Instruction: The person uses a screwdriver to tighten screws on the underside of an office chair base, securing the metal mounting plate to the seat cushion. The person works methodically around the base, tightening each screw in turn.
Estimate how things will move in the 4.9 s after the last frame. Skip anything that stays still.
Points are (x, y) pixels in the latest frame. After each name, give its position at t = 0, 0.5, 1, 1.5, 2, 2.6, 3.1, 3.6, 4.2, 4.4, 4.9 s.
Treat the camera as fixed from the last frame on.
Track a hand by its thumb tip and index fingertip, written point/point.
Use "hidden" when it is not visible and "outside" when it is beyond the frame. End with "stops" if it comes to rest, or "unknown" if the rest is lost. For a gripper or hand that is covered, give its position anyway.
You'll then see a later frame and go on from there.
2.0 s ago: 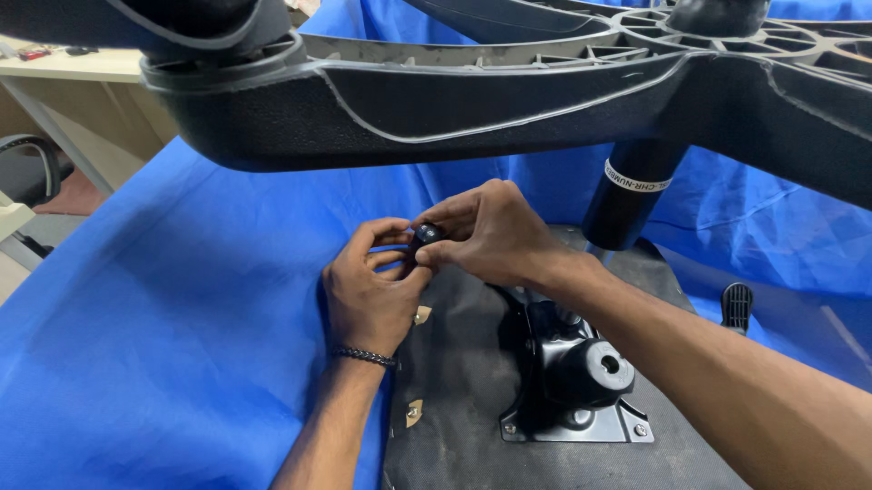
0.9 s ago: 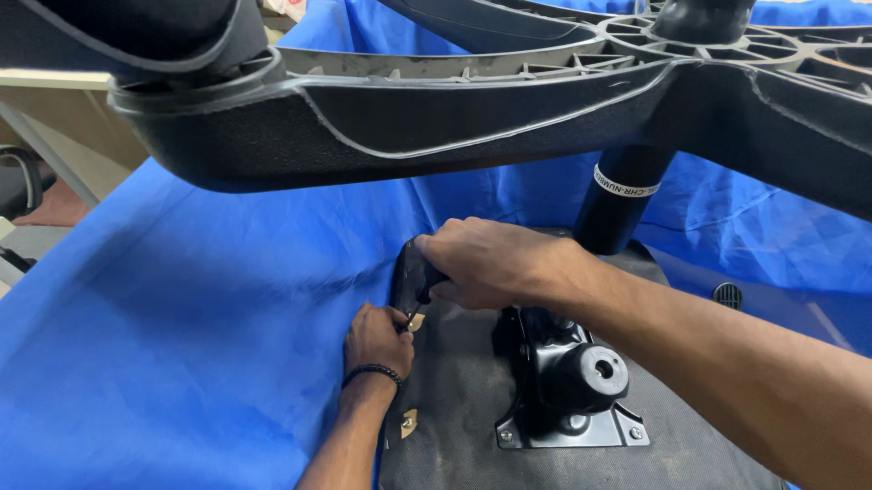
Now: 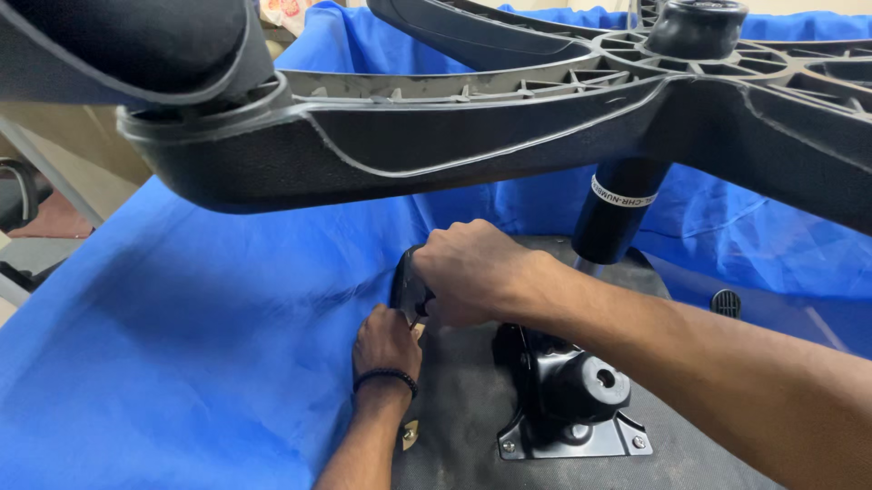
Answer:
right hand: (445, 311)/(449, 284) (435, 300)/(442, 280) (432, 303)/(446, 287) (438, 302)/(448, 279) (437, 299)/(453, 282) (433, 301)/(442, 277) (445, 292)/(473, 277) (439, 291)/(441, 277) (440, 286)/(471, 275) (439, 293)/(444, 278) (422, 291)/(426, 281)

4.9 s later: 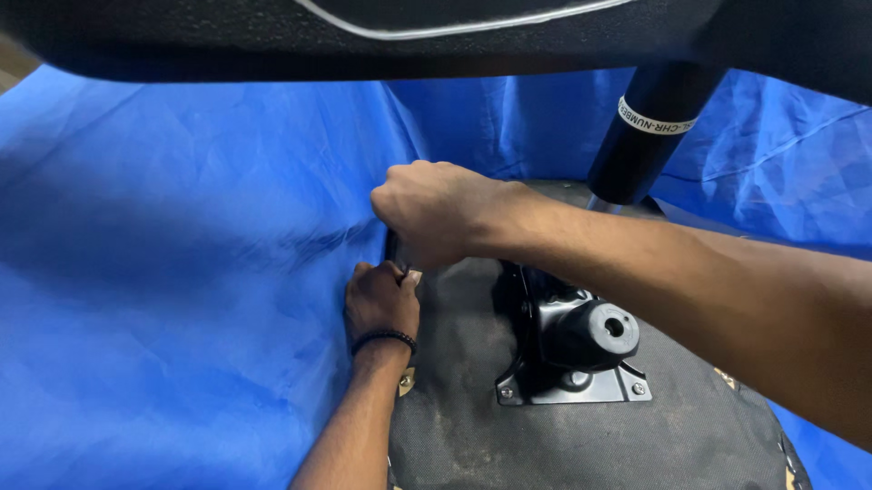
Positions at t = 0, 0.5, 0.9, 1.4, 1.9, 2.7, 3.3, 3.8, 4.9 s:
dark-handled screwdriver: (409, 261) (404, 263) (405, 264) (414, 264) (424, 264) (431, 254) (440, 258) (413, 263) (416, 269)
left hand: (415, 277)/(401, 279) (415, 276)/(401, 281) (411, 279)/(396, 282) (410, 279)/(397, 282) (407, 292)/(401, 282) (399, 293)/(399, 278) (392, 287)/(397, 281) (392, 286)/(390, 275) (387, 284)/(382, 271)
right hand: (417, 244)/(422, 233) (410, 254)/(430, 237) (421, 248)/(427, 246) (406, 263)/(418, 245) (438, 247)/(435, 242) (439, 255)/(443, 236) (455, 261)/(456, 237) (427, 247)/(414, 243) (425, 259)/(410, 255)

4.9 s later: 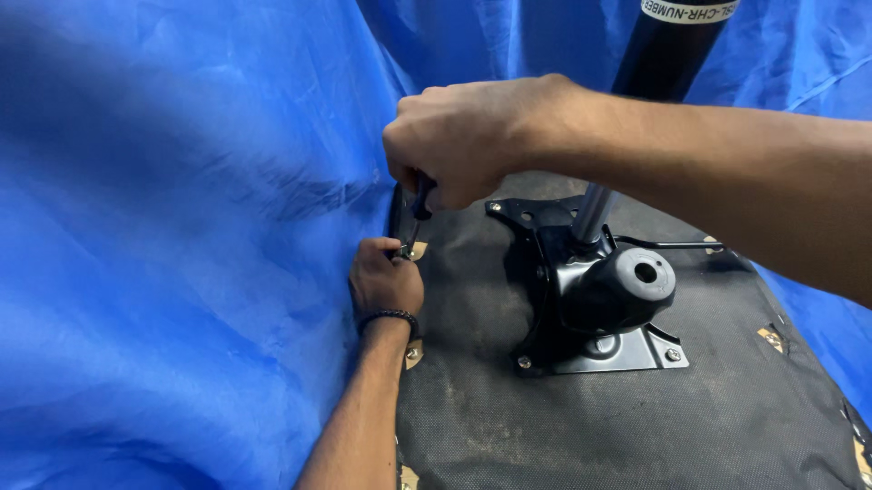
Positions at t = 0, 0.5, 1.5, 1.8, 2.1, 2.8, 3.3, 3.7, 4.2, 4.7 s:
dark-handled screwdriver: (422, 208) (427, 210) (463, 201) (483, 213) (567, 258) (708, 429) (630, 383) (598, 352) (598, 337) (866, 349)
left hand: (395, 255)/(389, 240) (405, 257)/(397, 244) (411, 258)/(403, 257) (444, 289)/(407, 252) (464, 356)/(427, 293) (506, 399)/(497, 366) (514, 392)/(519, 389) (502, 386)/(511, 367) (518, 386)/(514, 354) (552, 396)/(558, 390)
right hand: (432, 194)/(415, 193) (433, 199)/(432, 187) (481, 203)/(481, 176) (514, 224)/(503, 185) (604, 289)/(614, 219) (728, 475)/(707, 390) (658, 405)/(631, 350) (621, 348)/(615, 330) (623, 330)/(646, 312) outside

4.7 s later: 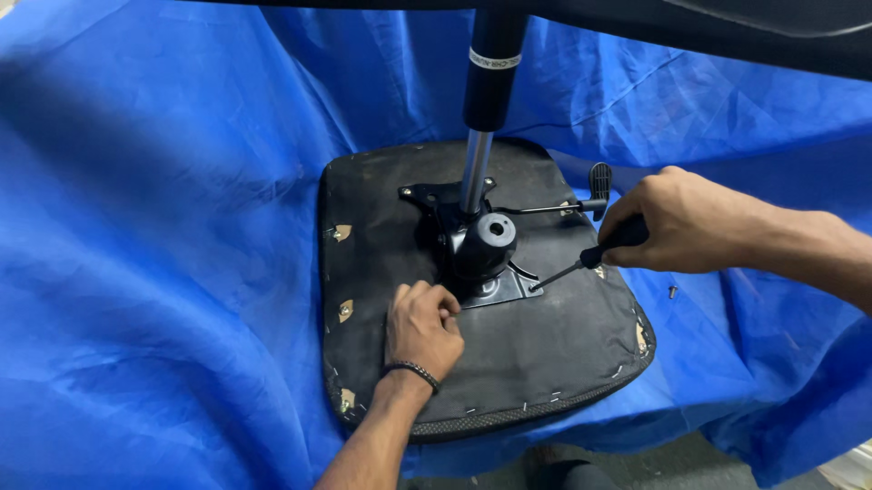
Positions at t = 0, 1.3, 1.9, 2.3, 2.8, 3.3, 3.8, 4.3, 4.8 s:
dark-handled screwdriver: (593, 257) (585, 252) (568, 252) (586, 245) (594, 234) (580, 233) (592, 233) (600, 233) (586, 236)
left hand: (448, 320)/(451, 315) (535, 326)/(527, 285) (541, 283)/(522, 281) (539, 280)/(527, 276) (558, 269)/(543, 266) (563, 259)/(550, 252) (554, 259)/(548, 264) (561, 257)/(547, 262) (579, 263)/(563, 246)
right hand: (604, 263)/(599, 241) (599, 257)/(584, 242) (591, 233)/(597, 226) (598, 226)/(603, 208) (612, 220)/(591, 184) (597, 218)/(600, 181) (622, 206)/(604, 179) (618, 205)/(620, 185) (621, 205)/(624, 190)

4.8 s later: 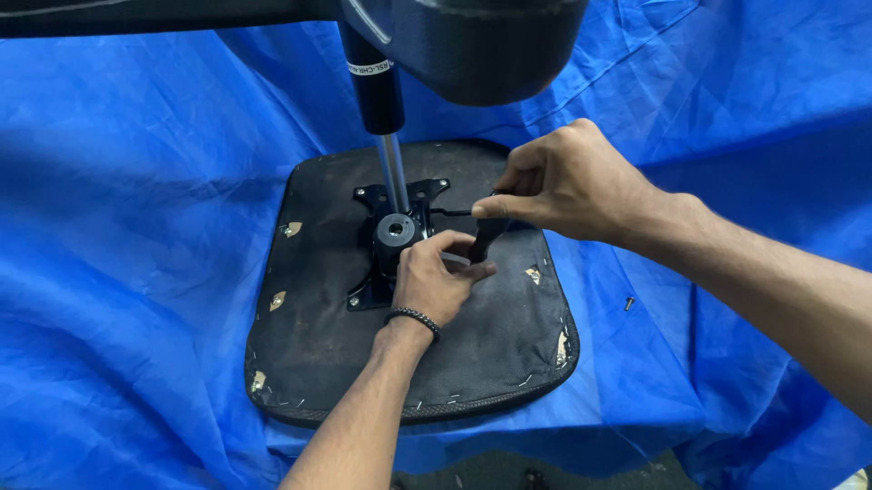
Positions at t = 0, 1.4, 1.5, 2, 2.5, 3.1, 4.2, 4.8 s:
left hand: (491, 270)/(481, 252) (496, 256)/(482, 236) (495, 256)/(479, 235) (490, 253)/(481, 234) (493, 254)/(480, 235) (497, 254)/(482, 236) (503, 271)/(488, 248) (501, 265)/(488, 251)
right hand: (487, 213)/(506, 197) (494, 222)/(473, 185) (492, 225)/(481, 193) (500, 220)/(479, 190) (498, 228)/(484, 192) (495, 228)/(481, 185) (520, 236)/(509, 204) (513, 232)/(496, 197)

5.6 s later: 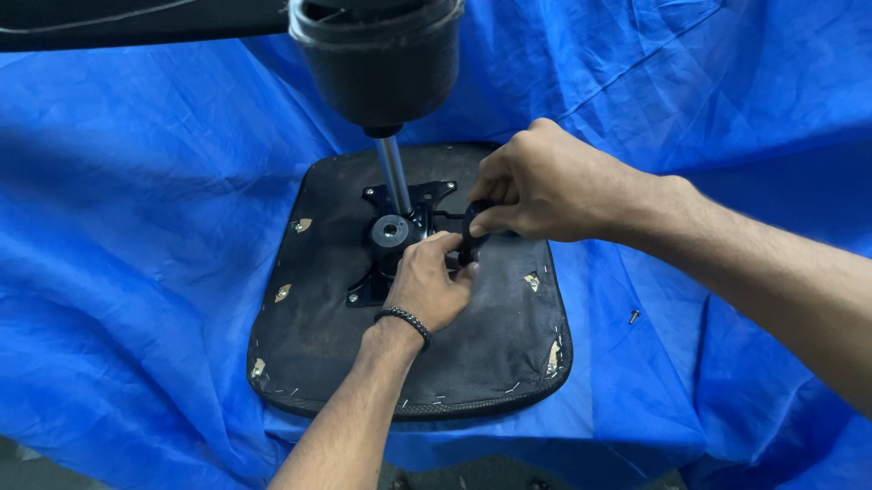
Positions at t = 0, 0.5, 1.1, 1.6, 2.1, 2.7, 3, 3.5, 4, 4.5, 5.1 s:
dark-handled screwdriver: (470, 241) (463, 233) (470, 232) (478, 240) (470, 261) (488, 251) (476, 261) (479, 257) (521, 230) (539, 173) (525, 177)
left hand: (477, 268)/(472, 256) (482, 264)/(471, 249) (483, 259)/(472, 236) (486, 263)/(474, 243) (446, 305)/(449, 296) (450, 303)/(452, 294) (447, 307)/(447, 299) (449, 302)/(452, 296) (454, 298)/(453, 291) (457, 301)/(454, 298) (481, 266)/(478, 259)
right hand: (481, 229)/(483, 201) (481, 225)/(471, 187) (478, 226)/(507, 197) (489, 254)/(473, 223) (482, 261)/(499, 242) (502, 262)/(510, 213) (484, 255)/(501, 240) (490, 253)/(508, 246) (528, 224)/(567, 234) (564, 177)/(561, 160) (545, 178)/(546, 154)

